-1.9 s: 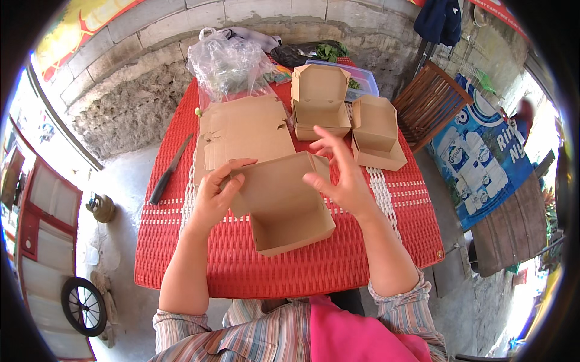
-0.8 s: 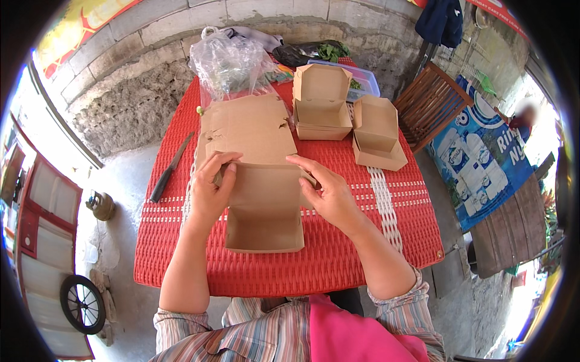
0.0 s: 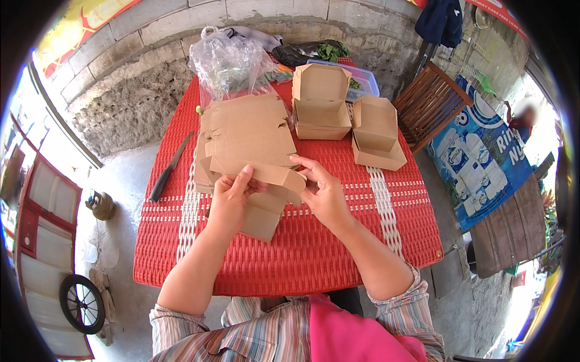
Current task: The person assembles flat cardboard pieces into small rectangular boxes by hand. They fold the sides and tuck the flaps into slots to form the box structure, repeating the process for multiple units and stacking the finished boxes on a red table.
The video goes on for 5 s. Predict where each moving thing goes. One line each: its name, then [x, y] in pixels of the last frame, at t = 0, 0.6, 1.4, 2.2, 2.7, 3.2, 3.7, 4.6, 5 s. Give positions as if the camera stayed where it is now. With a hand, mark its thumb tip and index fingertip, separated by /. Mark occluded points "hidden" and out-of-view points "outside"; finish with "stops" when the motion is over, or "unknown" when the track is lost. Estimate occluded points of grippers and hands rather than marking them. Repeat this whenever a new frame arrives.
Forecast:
brown cardboard food box: [258, 197] [242, 190] [245, 190] [249, 193] [248, 193] [251, 194] [242, 193] [250, 192] [249, 196]
left hand: [246, 166]/[260, 173] [267, 185]/[264, 182] [275, 189]/[272, 188] [278, 191]/[273, 188] [278, 190]/[275, 188] [278, 192]/[276, 184] [276, 191]/[271, 184] [268, 199]/[277, 189] [276, 193]/[277, 181]
right hand: [294, 185]/[288, 171] [285, 189]/[289, 185] [291, 183]/[291, 181] [288, 186]/[290, 181] [291, 185]/[291, 181] [293, 189]/[292, 182] [290, 189]/[291, 182] [294, 186]/[297, 174] [293, 190]/[295, 178]

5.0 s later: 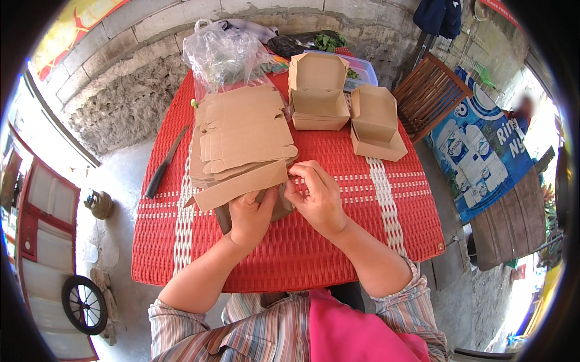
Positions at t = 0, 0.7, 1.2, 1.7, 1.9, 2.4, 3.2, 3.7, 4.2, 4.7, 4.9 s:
brown cardboard food box: [245, 190] [252, 185] [268, 187] [273, 200] [265, 162] [276, 143] [251, 158] [239, 160] [232, 166] [230, 169] [231, 180]
left hand: [273, 186]/[274, 174] [280, 188]/[282, 177] [274, 192]/[283, 180] [238, 168]/[239, 155] [219, 160]/[223, 146] [261, 177]/[248, 155] [279, 187]/[283, 181] [272, 178]/[272, 178] [269, 178]/[266, 174] [272, 182]/[269, 177] [274, 181]/[271, 176]
right hand: [291, 183]/[293, 170] [292, 174]/[299, 166] [310, 162]/[315, 153] [323, 150]/[316, 142] [322, 152]/[314, 149] [287, 176]/[284, 172] [289, 176]/[289, 173] [290, 171]/[294, 170] [289, 176]/[290, 172] stops

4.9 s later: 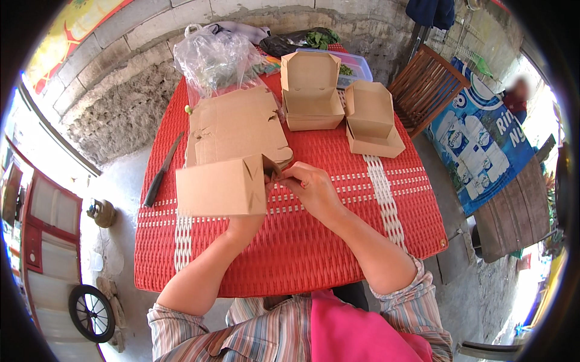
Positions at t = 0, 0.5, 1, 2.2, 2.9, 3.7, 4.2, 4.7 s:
brown cardboard food box: [227, 186] [237, 198] [224, 185] [220, 192] [215, 198] [224, 203] [256, 170] [270, 154]
left hand: [269, 184]/[266, 179] [266, 192]/[265, 182] [269, 189]/[268, 182] [268, 191]/[266, 184] [259, 187]/[261, 176] [265, 187]/[271, 174] [277, 199]/[275, 182] [273, 203]/[282, 186]
right hand: [283, 181]/[283, 177] [283, 181]/[280, 174] [283, 184]/[283, 180] [282, 184]/[280, 181] [279, 194]/[273, 186] [283, 188]/[281, 176] [299, 166]/[304, 156] [312, 159]/[316, 155]

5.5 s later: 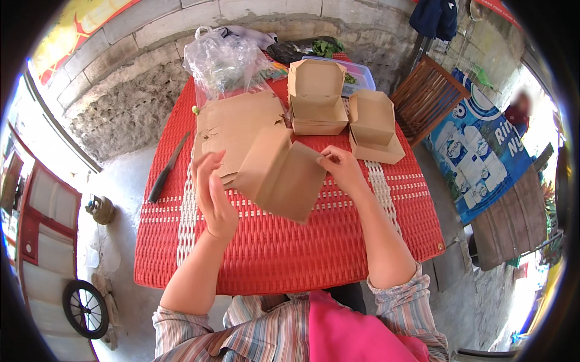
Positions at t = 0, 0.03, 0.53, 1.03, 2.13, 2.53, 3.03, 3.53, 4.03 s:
brown cardboard food box: [281, 176] [279, 183] [305, 252] [281, 196] [291, 207] [291, 206] [288, 207] stops
left hand: [228, 185]/[230, 160] [218, 171]/[227, 153] [292, 215]/[296, 196] [243, 175]/[244, 150] [237, 166]/[257, 155] [240, 170]/[263, 160] [241, 170]/[259, 159] [240, 174]/[245, 156] [242, 176]/[243, 156]
right hand: [318, 160]/[321, 162] [316, 163]/[319, 166] [293, 197]/[299, 199] [320, 152]/[301, 150] [330, 150]/[307, 147] [327, 152]/[302, 150] [319, 155]/[301, 157] [310, 161]/[298, 158] [304, 164]/[297, 164]

